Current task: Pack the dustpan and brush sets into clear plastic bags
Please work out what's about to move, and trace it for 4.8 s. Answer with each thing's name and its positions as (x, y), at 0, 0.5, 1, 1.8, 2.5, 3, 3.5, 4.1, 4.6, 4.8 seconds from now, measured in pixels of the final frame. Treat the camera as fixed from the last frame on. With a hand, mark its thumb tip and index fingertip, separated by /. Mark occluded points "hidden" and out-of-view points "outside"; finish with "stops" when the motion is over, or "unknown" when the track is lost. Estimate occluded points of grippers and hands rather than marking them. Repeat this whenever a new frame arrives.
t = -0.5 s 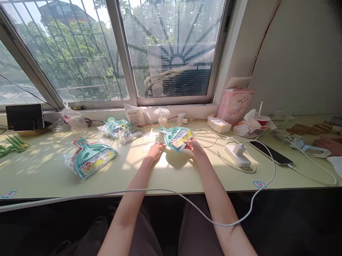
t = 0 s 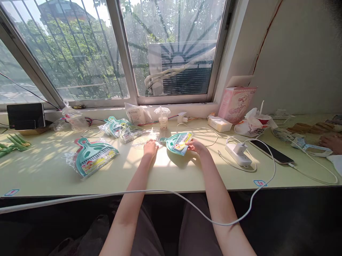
teal dustpan and brush set: (178, 143) (176, 143) (175, 138) (173, 134) (174, 130) (173, 131) (163, 138) (174, 130) (175, 131) (177, 133)
clear plastic bag: (147, 139) (147, 138) (149, 130) (161, 131) (172, 131) (172, 131) (163, 138) (174, 133) (175, 133) (177, 135)
left hand: (157, 146)/(157, 143) (152, 142)/(156, 143) (153, 138)/(157, 137) (161, 138)/(164, 140) (168, 136)/(169, 133) (138, 132)/(157, 128) (155, 132)/(166, 130) (173, 140)/(167, 131) (174, 140)/(168, 134) (176, 141)/(175, 137)
right hand: (184, 144)/(185, 140) (183, 144)/(184, 139) (180, 142)/(182, 136) (176, 140)/(178, 138) (175, 137)/(177, 136) (175, 137)/(177, 135) (168, 143)/(168, 140) (175, 140)/(177, 136) (178, 137)/(180, 135) (181, 139)/(182, 136)

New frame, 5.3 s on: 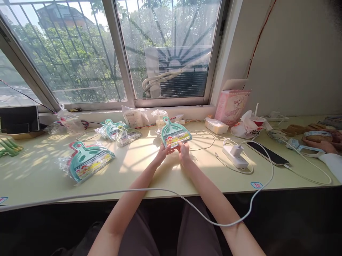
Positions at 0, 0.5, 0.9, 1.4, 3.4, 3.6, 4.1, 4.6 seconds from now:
teal dustpan and brush set: (174, 134) (172, 135) (166, 135) (157, 139) (167, 135) (166, 136) (142, 149) (91, 163)
clear plastic bag: (174, 136) (172, 137) (166, 137) (157, 140) (167, 137) (166, 137) (142, 151) (91, 164)
left hand: (172, 143)/(170, 139) (168, 142)/(166, 138) (162, 142)/(159, 137) (153, 146)/(151, 141) (160, 140)/(160, 142) (160, 140)/(160, 142) (131, 158)/(131, 158) (81, 176)/(72, 181)
right hand: (178, 139)/(178, 138) (175, 139)/(177, 139) (170, 140)/(169, 141) (178, 141)/(173, 142) (178, 136)/(178, 139) (175, 140)/(177, 138) (164, 150)/(164, 146) (164, 152)/(163, 150)

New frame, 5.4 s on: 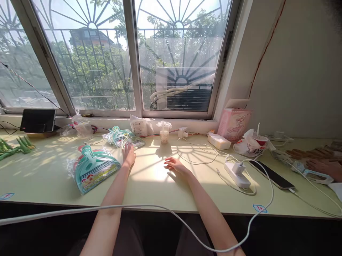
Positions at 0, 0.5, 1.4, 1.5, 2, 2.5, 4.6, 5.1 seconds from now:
lime green dustpan: (133, 143) (157, 155) (167, 160) (165, 158) (161, 152) (165, 155) (167, 160) (151, 145)
green hand brush: (133, 142) (157, 155) (167, 160) (165, 157) (161, 151) (165, 155) (171, 158) (190, 151)
yellow printed label card: hidden (163, 159) (170, 165) (168, 163) (163, 157) (170, 160) (208, 161) (208, 161)
clear plastic bag: (134, 144) (158, 156) (167, 162) (165, 161) (160, 155) (164, 161) (132, 145) (132, 145)
left hand: (135, 153)/(135, 147) (157, 164)/(157, 164) (164, 157)/(161, 149) (161, 155)/(158, 147) (155, 149)/(154, 146) (157, 151)/(156, 150) (167, 154)/(168, 149) (140, 143)/(143, 144)

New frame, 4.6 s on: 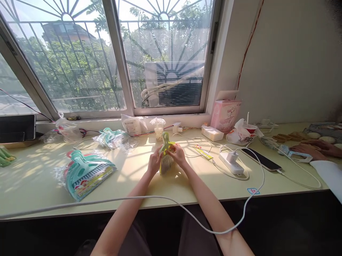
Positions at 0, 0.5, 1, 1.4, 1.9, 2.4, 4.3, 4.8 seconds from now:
lime green dustpan: (164, 156) (145, 144) (147, 163) (144, 157) (160, 158) (167, 158) (153, 152) (154, 154)
green hand brush: (167, 154) (186, 146) (182, 163) (180, 163) (167, 156) (166, 157) (153, 152) (154, 154)
yellow printed label card: (204, 154) (204, 154) (204, 154) (204, 154) (204, 154) (204, 154) (196, 155) (185, 152)
left hand: (163, 151)/(163, 146) (134, 143)/(137, 144) (140, 151)/(138, 154) (131, 152)/(132, 154) (156, 147)/(158, 152) (164, 152)/(165, 151) (149, 152)/(146, 148) (151, 151)/(148, 149)
right hand: (164, 148)/(169, 151) (186, 137)/(186, 141) (184, 151)/(183, 152) (182, 153)/(182, 154) (171, 143)/(172, 146) (171, 145)/(173, 141) (186, 154)/(184, 153) (185, 155)/(183, 156)

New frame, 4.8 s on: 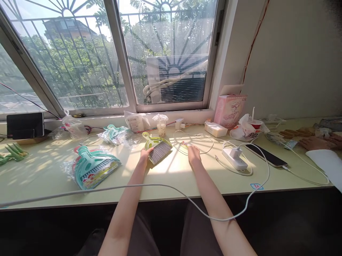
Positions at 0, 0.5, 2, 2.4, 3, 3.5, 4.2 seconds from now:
lime green dustpan: (158, 149) (158, 149) (165, 146) (162, 145) (165, 145) (168, 143) (167, 152)
green hand brush: (158, 149) (158, 150) (165, 146) (162, 144) (164, 145) (168, 141) (166, 151)
yellow printed label card: (188, 147) (189, 147) (167, 152) (166, 150) (167, 149) (171, 146) (171, 154)
clear plastic bag: (130, 142) (130, 142) (130, 142) (130, 142) (130, 142) (137, 141) hidden
left hand: (154, 147)/(151, 145) (155, 147)/(151, 146) (164, 152)/(162, 142) (162, 151)/(159, 140) (155, 144)/(152, 139) (144, 146)/(144, 143) unknown
right hand: (188, 151)/(186, 152) (186, 149)/(186, 147) (178, 142)/(179, 137) (172, 144)/(176, 141) (169, 148)/(171, 146) (172, 146)/(174, 145) (173, 151)/(175, 148)

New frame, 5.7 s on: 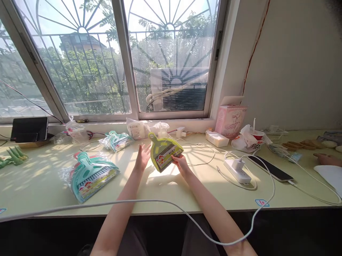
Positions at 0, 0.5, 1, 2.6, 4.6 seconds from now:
lime green dustpan: (165, 152) (170, 149) (172, 146) (166, 150) (165, 147)
green hand brush: (165, 151) (170, 147) (172, 143) (166, 148) (165, 146)
yellow printed label card: (168, 156) (171, 154) (175, 149) (169, 155) (167, 152)
clear plastic bag: (164, 151) (170, 150) (173, 147) (166, 151) (165, 149)
left hand: (142, 142)/(146, 142) (163, 155)/(161, 145) (154, 157)/(164, 151) (159, 145)/(165, 143) (163, 156)/(162, 151)
right hand: (170, 155)/(172, 154) (173, 154)/(175, 153) (175, 151)/(177, 150) (171, 154)/(174, 152) (172, 154)/(174, 151)

